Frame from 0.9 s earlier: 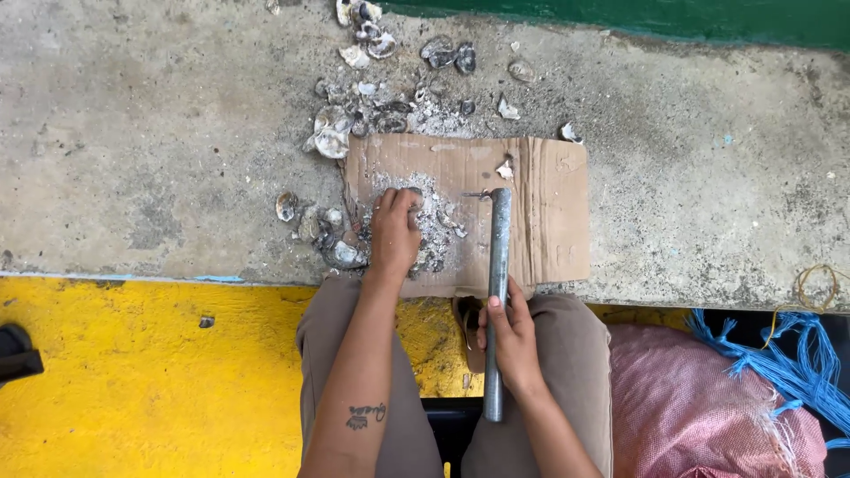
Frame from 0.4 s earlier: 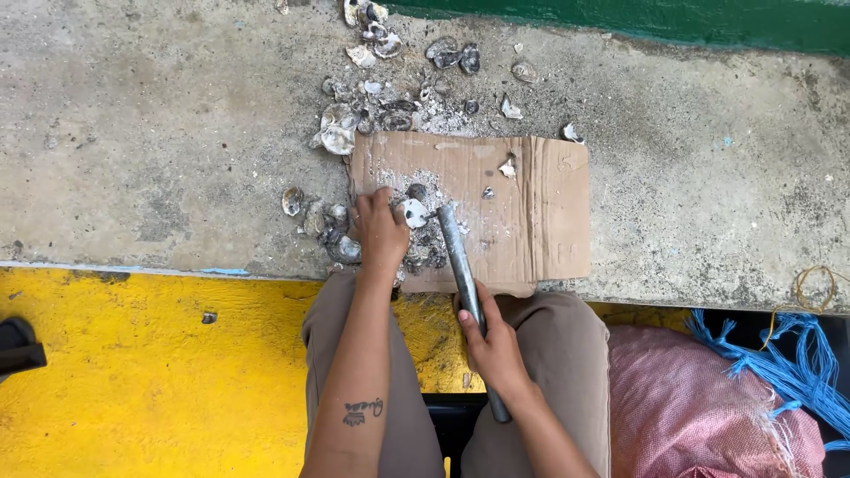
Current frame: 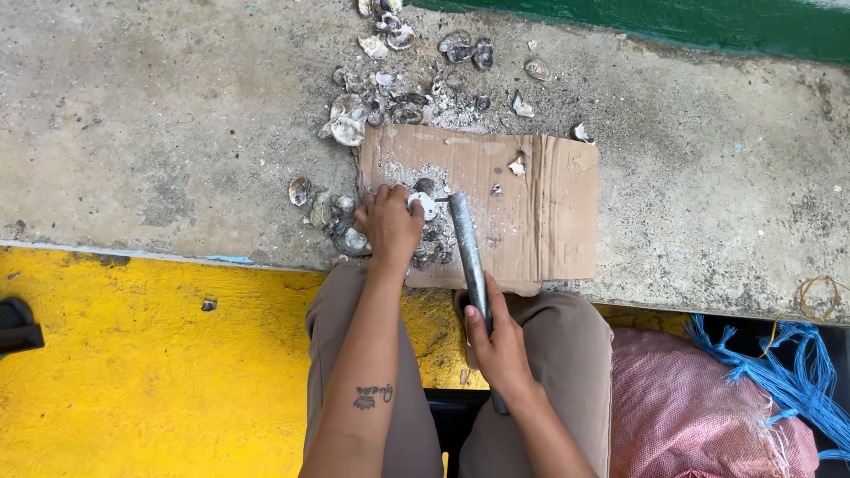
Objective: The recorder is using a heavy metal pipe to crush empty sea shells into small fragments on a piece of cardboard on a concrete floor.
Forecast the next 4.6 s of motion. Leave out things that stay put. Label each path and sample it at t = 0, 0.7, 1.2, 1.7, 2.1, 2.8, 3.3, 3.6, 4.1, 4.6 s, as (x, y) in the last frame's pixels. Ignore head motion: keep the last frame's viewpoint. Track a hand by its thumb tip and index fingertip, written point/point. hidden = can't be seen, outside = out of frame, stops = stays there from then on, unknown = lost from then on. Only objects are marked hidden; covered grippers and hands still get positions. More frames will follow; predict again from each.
metal pipe with spike: (478, 299) (478, 294) (505, 306) (507, 305) (497, 310) (475, 303) (480, 291) (489, 301) (485, 299) (477, 305)
flat white shell: (422, 206) (423, 206) (443, 210) (14, 64) hidden hidden hidden hidden hidden hidden
gray oyster shell: (454, 42) (454, 42) (454, 42) (454, 42) (454, 42) (459, 33) (438, 48) (410, 117) (423, 197) (418, 205)
round blue-gray shell: (460, 53) (460, 53) (460, 53) (460, 53) (460, 53) (462, 52) (448, 68) (426, 129) (426, 141) (426, 141)
left hand: (414, 206)/(405, 199) (416, 206)/(407, 199) (431, 211)/(424, 212) (61, 104)/(48, 103) (298, 106)/(282, 86) (471, 67)/(451, 26) (441, 69)/(435, 64) (417, 128)/(413, 126) (417, 206)/(415, 180) (419, 204)/(414, 190)
right hand: (469, 309)/(487, 275) (469, 310)/(490, 274) (496, 303)/(509, 276) (499, 302)/(515, 275) (490, 310)/(505, 283) (470, 330)/(491, 303) (472, 309)/(489, 282) (480, 301)/(497, 270) (476, 302)/(497, 267) (467, 306)/(485, 271)

